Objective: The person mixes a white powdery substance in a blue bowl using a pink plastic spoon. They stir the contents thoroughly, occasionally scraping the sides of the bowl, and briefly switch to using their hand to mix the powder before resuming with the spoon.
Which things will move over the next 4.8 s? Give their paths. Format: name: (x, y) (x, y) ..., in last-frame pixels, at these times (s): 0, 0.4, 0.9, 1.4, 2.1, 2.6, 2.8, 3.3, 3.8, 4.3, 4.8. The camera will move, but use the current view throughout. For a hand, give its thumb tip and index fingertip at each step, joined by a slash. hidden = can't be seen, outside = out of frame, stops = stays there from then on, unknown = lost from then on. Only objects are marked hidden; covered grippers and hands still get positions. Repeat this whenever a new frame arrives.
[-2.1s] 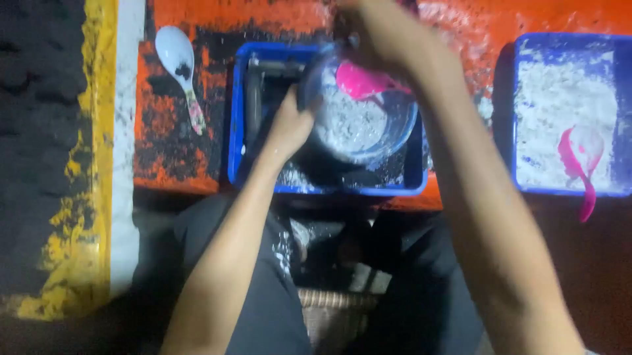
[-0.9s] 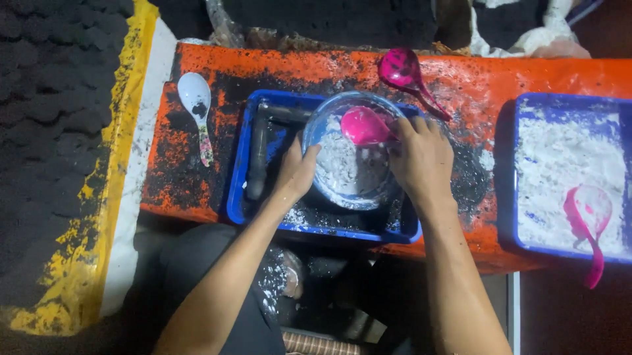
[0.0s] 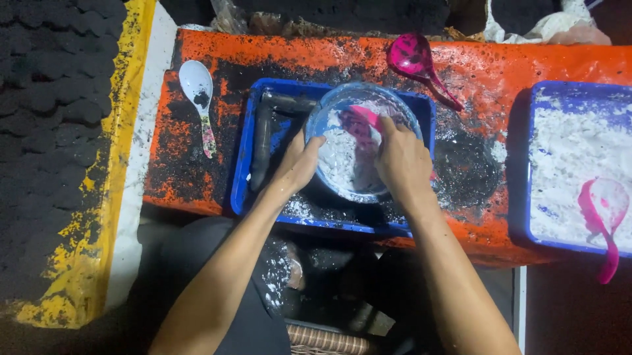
round blue bowl: (362, 142) (365, 146) (367, 148) (372, 147) (377, 123) (361, 117) (356, 119) (353, 121) (358, 122) stops
pink plastic spoon: (380, 130) (378, 126) (379, 125) (417, 128) (425, 122) (401, 171) (399, 174) (408, 151) (395, 144) (390, 174) (369, 172)
left hand: (333, 132)/(319, 121) (337, 136)/(329, 121) (337, 140)/(333, 125) (340, 138)/(332, 122) (326, 139)/(334, 134) (311, 126)/(312, 118) (304, 125)/(306, 115) (307, 117)/(305, 115) (316, 122)/(310, 126) (314, 128)/(310, 126) (313, 128)/(310, 127)
right hand: (388, 147)/(381, 124) (386, 133)/(372, 116) (380, 138)/(369, 114) (418, 140)/(406, 117) (436, 123)/(439, 112) (399, 183)/(395, 161) (399, 189)/(390, 171) (402, 158)/(402, 142) (386, 149)/(389, 140) (386, 182)/(386, 171) (367, 174)/(367, 170)

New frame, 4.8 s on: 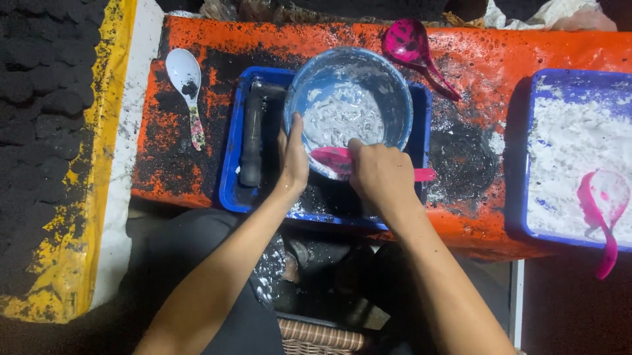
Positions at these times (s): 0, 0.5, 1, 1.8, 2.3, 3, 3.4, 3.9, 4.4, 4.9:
pink plastic spoon: (360, 165) (347, 173) (349, 157) (384, 128) (409, 149) (388, 128) (391, 130) (387, 133) stops
left hand: (301, 119)/(299, 118) (298, 126)/(299, 122) (303, 125)/(303, 120) (301, 119)/(299, 113) (310, 122)/(305, 117) (300, 110)/(300, 111) (299, 106)/(303, 111) (302, 112)/(306, 113) (303, 113)/(312, 114) (303, 113)/(317, 116)
right hand: (357, 167)/(358, 163) (343, 183)/(348, 172) (347, 168)/(349, 159) (379, 147)/(382, 128) (411, 153)/(398, 142) (388, 123)/(379, 114) (397, 119)/(389, 109) (387, 123)/(380, 107) stops

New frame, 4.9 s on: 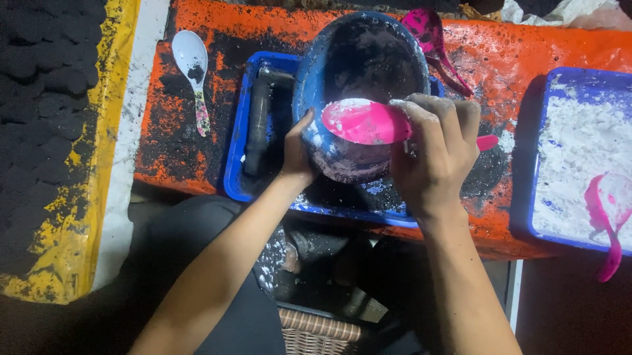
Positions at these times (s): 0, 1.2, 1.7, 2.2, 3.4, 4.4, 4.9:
round blue bowl: (361, 97) (369, 101) (369, 102) (370, 103) (371, 115) (371, 123) (371, 141)
pink plastic spoon: (402, 126) (410, 122) (410, 123) (416, 119) (483, 92) (413, 108) (387, 121)
left hand: (314, 102)/(326, 106) (320, 102)/(331, 111) (322, 103)/(330, 112) (317, 109)/(318, 113) (318, 117)/(305, 114) (331, 103)/(320, 92) (334, 113)/(332, 103)
right hand: (399, 114)/(396, 102) (397, 108)/(406, 102) (400, 107)/(407, 103) (407, 107)/(413, 100) (493, 95)/(481, 96) (406, 122)/(417, 106) (388, 127)/(382, 117)

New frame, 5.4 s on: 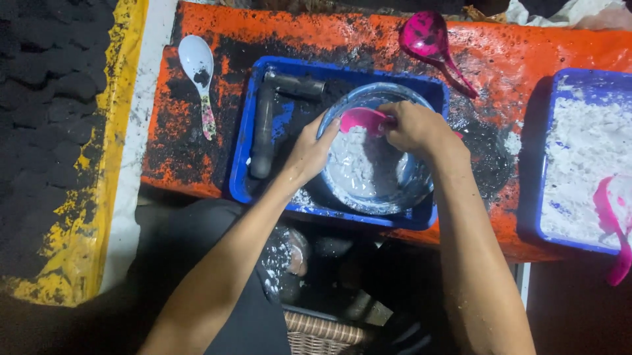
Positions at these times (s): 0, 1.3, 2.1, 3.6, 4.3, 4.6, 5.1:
round blue bowl: (377, 147) (376, 129) (370, 120) (385, 125) (386, 125) (386, 117) (383, 121)
pink plastic spoon: (387, 122) (412, 151) (399, 136) (425, 149) (419, 159) (423, 153) (424, 156)
left hand: (341, 116)/(341, 106) (332, 104)/(333, 100) (325, 97)/(320, 91) (339, 114)/(337, 97) (342, 109)/(341, 93) (339, 105)/(339, 90) (336, 105)/(338, 91)
right hand: (389, 128)/(377, 112) (410, 160)/(399, 147) (405, 152)/(392, 133) (420, 151)/(417, 141) (416, 163)/(414, 160) (427, 166)/(431, 145) (413, 140)/(413, 137)

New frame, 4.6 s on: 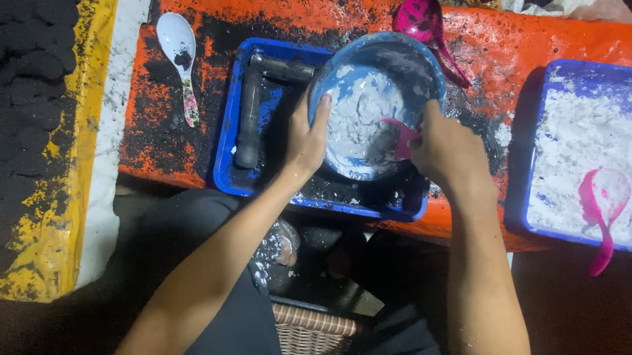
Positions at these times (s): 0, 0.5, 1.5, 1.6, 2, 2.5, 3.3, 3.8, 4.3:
round blue bowl: (377, 106) (374, 110) (375, 108) (374, 107) (365, 106) stops
pink plastic spoon: (415, 144) (415, 146) (416, 144) (416, 142) (460, 110) (415, 106) (403, 92) (395, 97) (385, 102)
right hand: (418, 157)/(422, 135) (405, 130)/(405, 127) (420, 158)/(409, 142) (419, 157)/(409, 141) (449, 137)/(448, 107) (412, 116)/(418, 93) (391, 99)/(393, 92) (381, 107)/(392, 106) (380, 99)/(380, 91)

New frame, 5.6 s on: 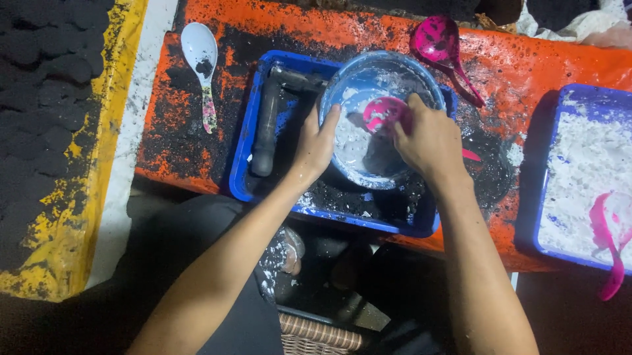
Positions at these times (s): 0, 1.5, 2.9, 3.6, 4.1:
round blue bowl: (382, 120) (381, 116) (397, 128) stops
pink plastic spoon: (407, 124) (412, 124) (420, 116) (432, 111) (443, 127)
left hand: (341, 102)/(337, 94) (341, 102)/(338, 94) (363, 147)/(350, 111) (360, 143)/(348, 97) (371, 147)/(349, 112)
right hand: (395, 121)/(403, 116) (385, 128)/(405, 126) (418, 126)/(417, 136) (423, 124)/(430, 121) (445, 135)/(447, 140)

